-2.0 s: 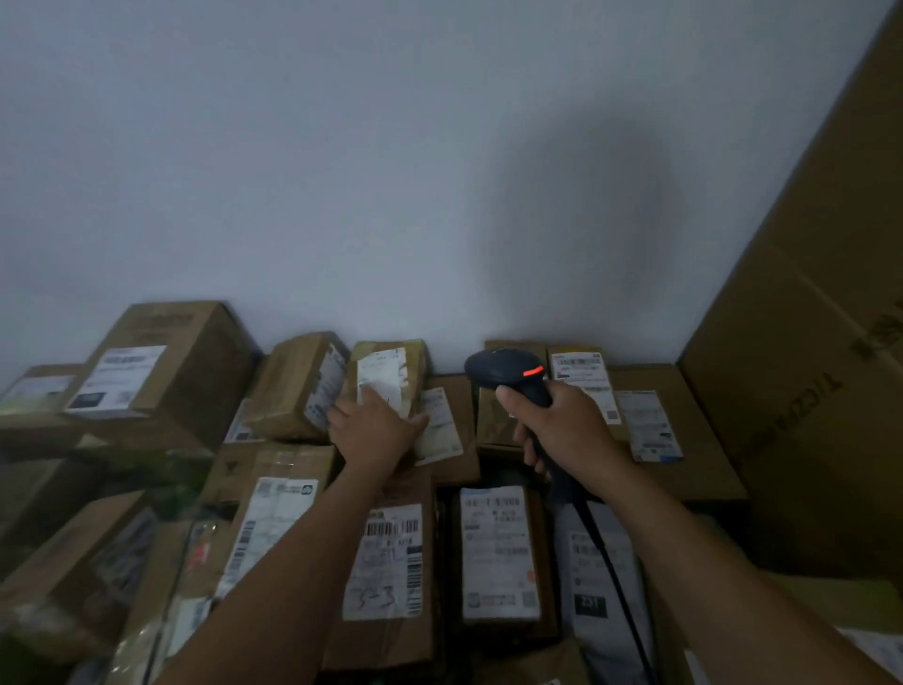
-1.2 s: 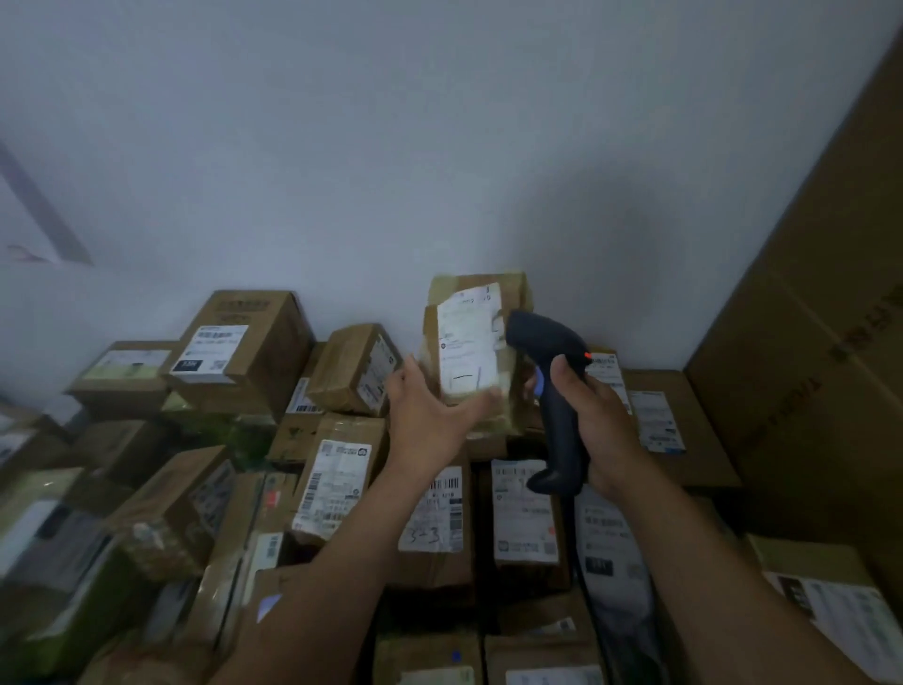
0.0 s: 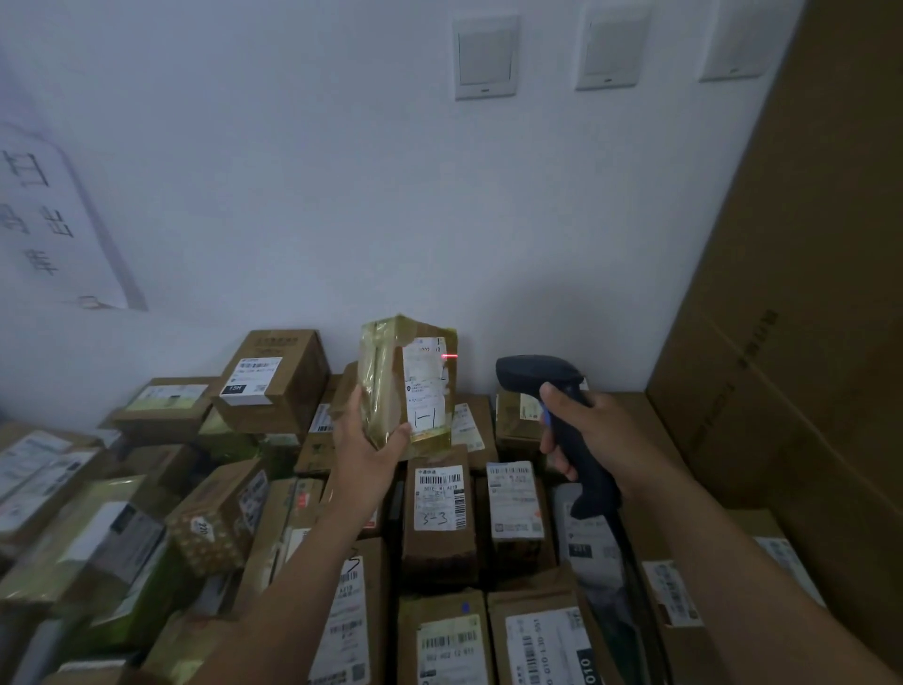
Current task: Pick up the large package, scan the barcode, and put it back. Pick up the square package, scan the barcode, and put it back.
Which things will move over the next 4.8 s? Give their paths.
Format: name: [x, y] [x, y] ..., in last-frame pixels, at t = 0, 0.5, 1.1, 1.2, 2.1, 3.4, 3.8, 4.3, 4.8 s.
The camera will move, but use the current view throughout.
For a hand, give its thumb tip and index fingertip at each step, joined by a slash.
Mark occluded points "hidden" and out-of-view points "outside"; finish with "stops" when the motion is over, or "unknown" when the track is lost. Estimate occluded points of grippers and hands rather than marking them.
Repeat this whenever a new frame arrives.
black handheld barcode scanner: [559, 408] [566, 391] [602, 360] [598, 364] [541, 380] [548, 377] [542, 374] [555, 370] [551, 384]
parcel wrapped in yellowish tape: [409, 381] [427, 377] [531, 387] [531, 392] [592, 401] stops
flat square cardboard box: [471, 428] [471, 428] [471, 428] [471, 428] [462, 418] [441, 375] [437, 374] [463, 380] [466, 394]
left hand: [411, 421]/[361, 380] [430, 401]/[385, 371] [513, 383]/[516, 387] [513, 384]/[518, 393] [437, 430]/[424, 431] [430, 400]/[385, 360] [426, 400]/[381, 360] [440, 386]/[420, 370] [442, 392]/[425, 383]
right hand: [539, 386]/[541, 425] [549, 374]/[550, 403] [583, 352]/[587, 373] [579, 357]/[583, 379] [527, 381]/[534, 394] [532, 366]/[540, 393] [526, 364]/[535, 393] [541, 364]/[545, 385] [535, 376]/[541, 397]

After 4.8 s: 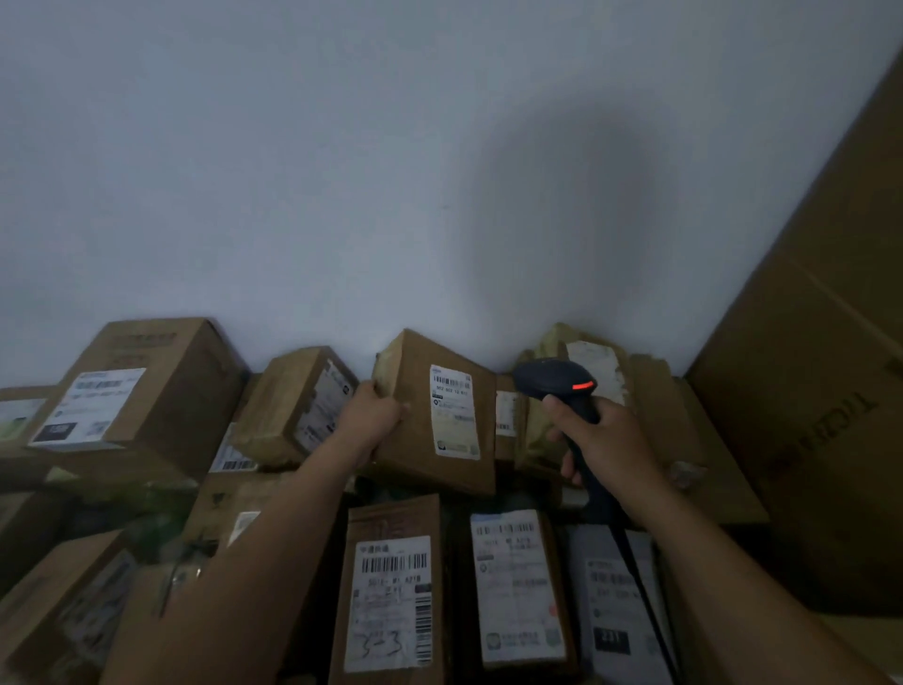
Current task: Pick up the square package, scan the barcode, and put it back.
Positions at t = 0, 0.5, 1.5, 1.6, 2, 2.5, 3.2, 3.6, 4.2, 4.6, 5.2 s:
black handheld barcode scanner: [570, 407] [561, 423] [431, 428] [426, 430] [444, 425] [445, 510] [457, 504] [533, 424] [521, 412] [445, 437] [392, 475]
flat square cardboard box: [437, 414] [438, 441] [407, 474] stops
small cardboard box with yellow-marked label: [296, 405] [296, 405] [331, 406] [335, 406] [314, 389] [304, 463] [296, 478] [403, 417] [434, 414] [410, 436] [410, 436]
long cardboard box with red-marked label: [257, 534] [257, 534] [257, 534] [257, 534] [257, 534] [257, 534] [257, 534] [257, 534] [257, 534] [259, 597] [213, 566]
left hand: [404, 403]/[381, 386] [409, 458]/[381, 404] [307, 424]/[262, 422] [322, 433]/[277, 432] [285, 417]/[238, 395] [249, 450]/[242, 410] [254, 451]/[244, 408] [365, 401]/[354, 403] [409, 429]/[397, 438] [334, 503]/[288, 468] [296, 489]/[181, 428]
right hand: [545, 396]/[553, 426] [536, 411]/[544, 438] [401, 418]/[418, 449] [394, 419]/[413, 450] [411, 416]/[429, 453] [408, 535]/[433, 531] [421, 523]/[446, 540] [501, 406]/[510, 458] [492, 400]/[497, 435] [416, 429]/[429, 464] [351, 465]/[360, 484]

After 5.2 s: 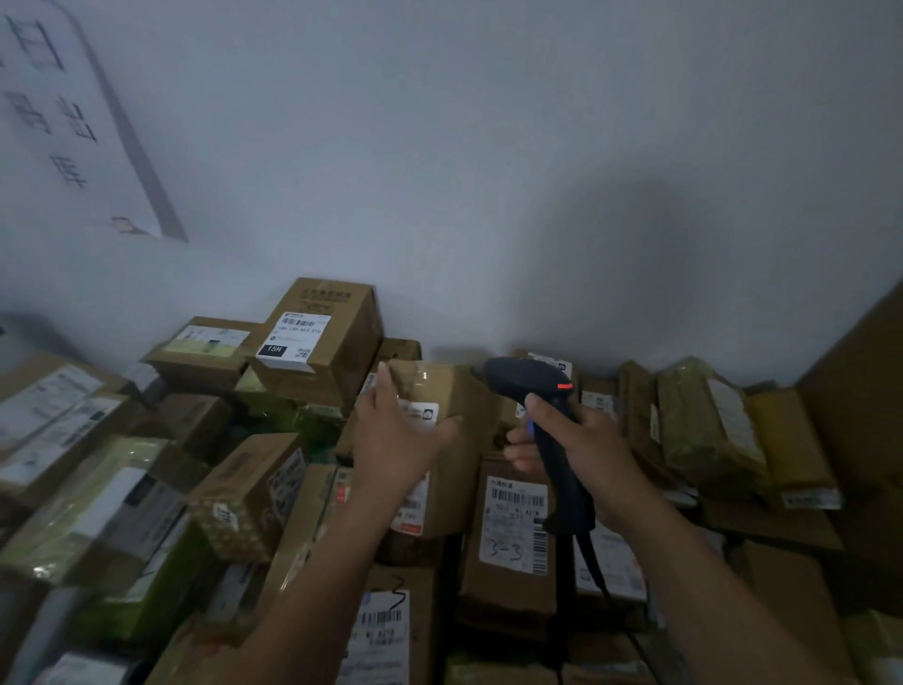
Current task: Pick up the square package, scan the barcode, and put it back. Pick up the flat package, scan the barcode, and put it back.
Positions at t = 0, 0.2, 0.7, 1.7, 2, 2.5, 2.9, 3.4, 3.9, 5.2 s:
black handheld barcode scanner: [549, 415] [542, 422] [566, 437] [510, 565] [515, 558] [642, 394] [630, 379] [622, 391] [579, 386] [601, 421]
long cardboard box with red-marked label: [423, 449] [438, 455] [458, 460] [376, 516] [377, 516] [446, 417] [544, 364] [561, 362] [567, 356] [567, 356]
narrow yellow-taped box with black-and-white label: [449, 391] [449, 391] [449, 391] [449, 391] [449, 391] [449, 391] [449, 391] [449, 391] [452, 397] [486, 380]
left hand: [459, 419]/[378, 359] [479, 417]/[412, 375] [442, 464]/[438, 416] [373, 459]/[374, 413] [380, 453]/[375, 408] [419, 392]/[432, 392] [514, 348]/[525, 353] [531, 343]/[538, 345] [462, 405]/[440, 393] [458, 405]/[428, 364]
right hand: [523, 400]/[518, 419] [526, 397]/[510, 408] [556, 405]/[520, 424] [487, 606]/[498, 584] [494, 595]/[504, 580] [614, 380]/[611, 411] [609, 366]/[605, 389] [604, 378]/[600, 398] [556, 377]/[565, 402] [574, 430]/[582, 440]

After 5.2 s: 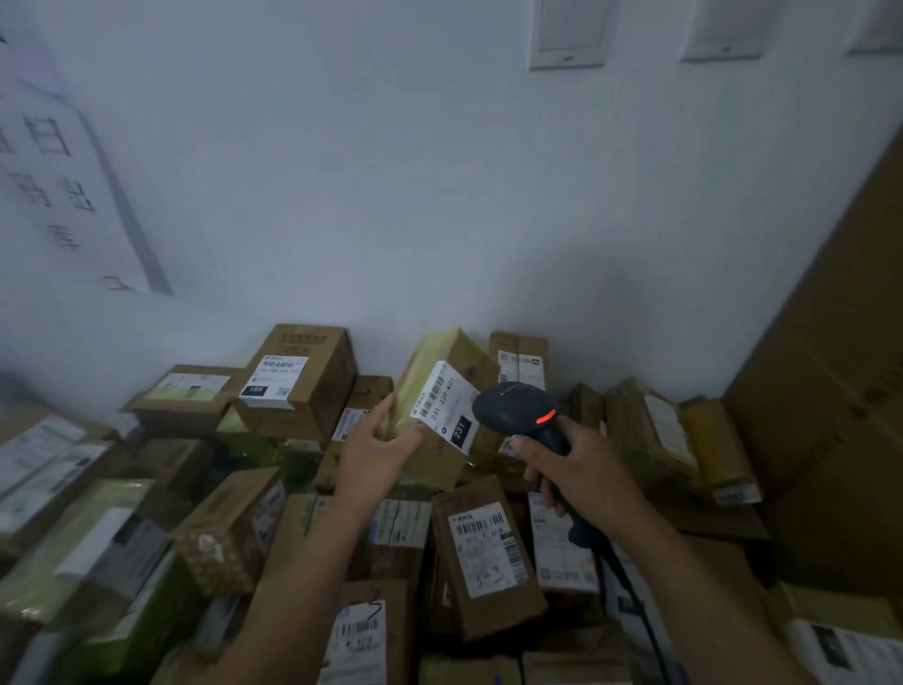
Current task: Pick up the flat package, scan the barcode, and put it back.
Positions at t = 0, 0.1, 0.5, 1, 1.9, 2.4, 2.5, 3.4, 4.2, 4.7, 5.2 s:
black handheld barcode scanner: [536, 429] [536, 434] [533, 458] [527, 452] [529, 384] [517, 401] [516, 402] [498, 438] [490, 464] [479, 469] [525, 474]
narrow yellow-taped box with black-and-white label: [443, 403] [440, 424] [401, 457] [401, 450] [425, 427] [426, 426] [426, 426] [420, 437] stops
printed cardboard box with blue-edged label: [398, 534] [398, 534] [398, 534] [398, 534] [398, 534] [398, 534] [398, 534] [407, 534] [400, 519] [393, 444] [416, 443]
left hand: [423, 427]/[396, 394] [408, 435]/[394, 400] [374, 453]/[368, 420] [373, 447]/[364, 414] [406, 426]/[403, 419] [441, 449]/[411, 420] [435, 448]/[405, 420] [419, 518]/[390, 473] [435, 534]/[381, 469] [418, 460]/[365, 394] [407, 507]/[381, 432]
right hand: [514, 438]/[523, 447] [516, 448]/[526, 457] [517, 478]/[527, 473] [510, 470]/[517, 470] [511, 383]/[516, 400] [501, 401]/[507, 418] [499, 402]/[507, 418] [478, 443]/[493, 459] [471, 478]/[486, 489] [460, 474]/[461, 480] [512, 462]/[498, 461]

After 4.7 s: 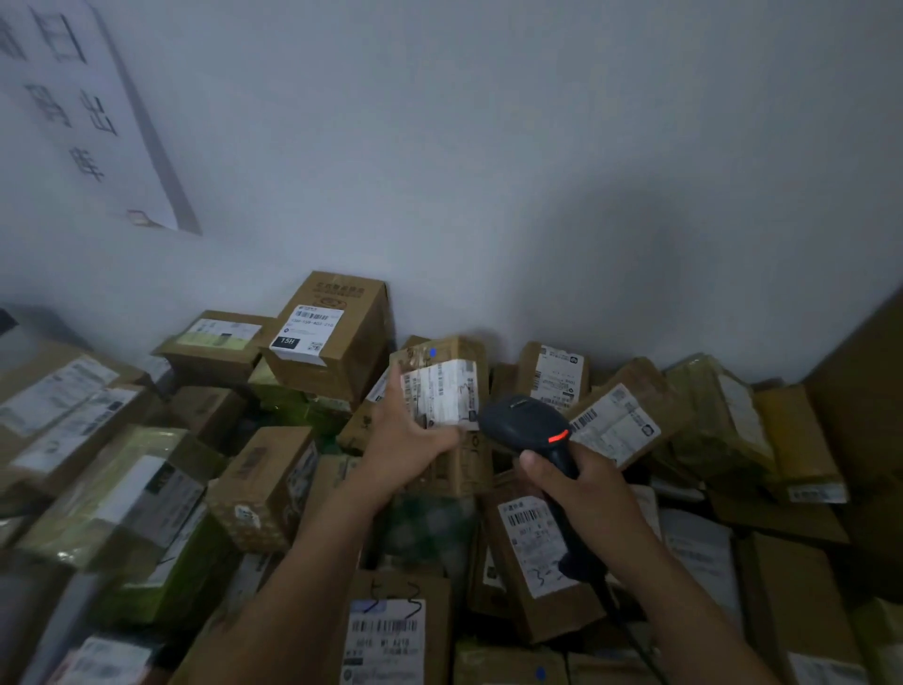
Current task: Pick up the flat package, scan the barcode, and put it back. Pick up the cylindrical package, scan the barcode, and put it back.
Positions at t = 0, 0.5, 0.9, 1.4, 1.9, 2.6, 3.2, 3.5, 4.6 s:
black handheld barcode scanner: [543, 449] [614, 465] [586, 535] [622, 578] [652, 511] [581, 441] [605, 450] [688, 462] [635, 403]
long cardboard box with red-marked label: [618, 421] [618, 421] [618, 421] [618, 421] [618, 421] [618, 421] [618, 421] [618, 421] [468, 373]
printed cardboard box with blue-edged label: [443, 412] [484, 416] [409, 485] [407, 499] [408, 457] [447, 485] [446, 502] stops
left hand: [470, 432]/[409, 355] [467, 490]/[435, 400] [377, 524]/[370, 421] [373, 542]/[364, 430] [375, 474]/[346, 423] [424, 490]/[407, 477] [457, 486]/[453, 465] [540, 477]/[514, 440] [495, 398]/[443, 370]
right hand: [521, 454]/[522, 459] [604, 451]/[575, 445] [568, 565]/[590, 574] [603, 611]/[620, 614] [623, 522]/[635, 561] [564, 445]/[572, 476] [583, 456]/[595, 483] [663, 456]/[659, 477] [613, 398]/[617, 416]

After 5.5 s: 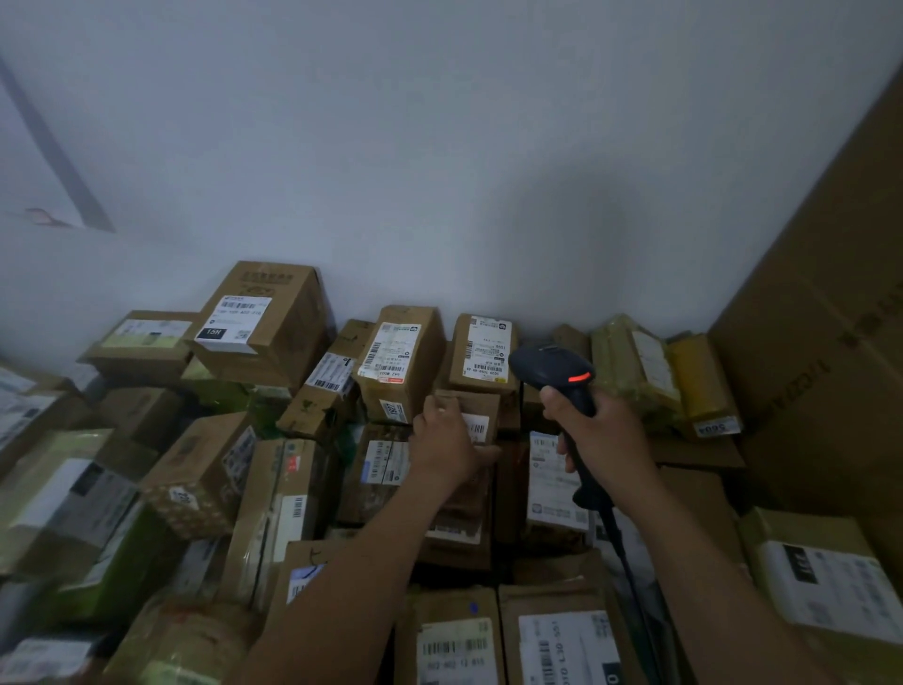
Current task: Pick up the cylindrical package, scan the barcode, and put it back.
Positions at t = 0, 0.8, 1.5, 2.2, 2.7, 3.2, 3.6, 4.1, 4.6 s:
black handheld barcode scanner: [567, 388] [470, 616] outside outside outside [452, 545] [464, 511] [456, 533] [459, 595]
brown box with label marked 3-3: [460, 449] [441, 463] stops
brown box marked 5-3: [313, 593] [334, 632] [247, 684] [157, 601] [137, 625] [303, 521] [342, 478] [345, 468] [339, 490]
left hand: [498, 448]/[449, 392] [401, 620]/[311, 533] [247, 623]/[231, 567] [209, 596]/[106, 494] [224, 585]/[91, 499] [330, 499]/[323, 477] [376, 488]/[365, 426] [368, 522]/[358, 449] [392, 619]/[340, 526]
right hand: [546, 387]/[546, 406] [440, 624]/[459, 644] [354, 652]/[353, 673] outside outside [419, 532]/[428, 566] [439, 503]/[448, 530] [432, 531]/[445, 565] [433, 595]/[438, 627]

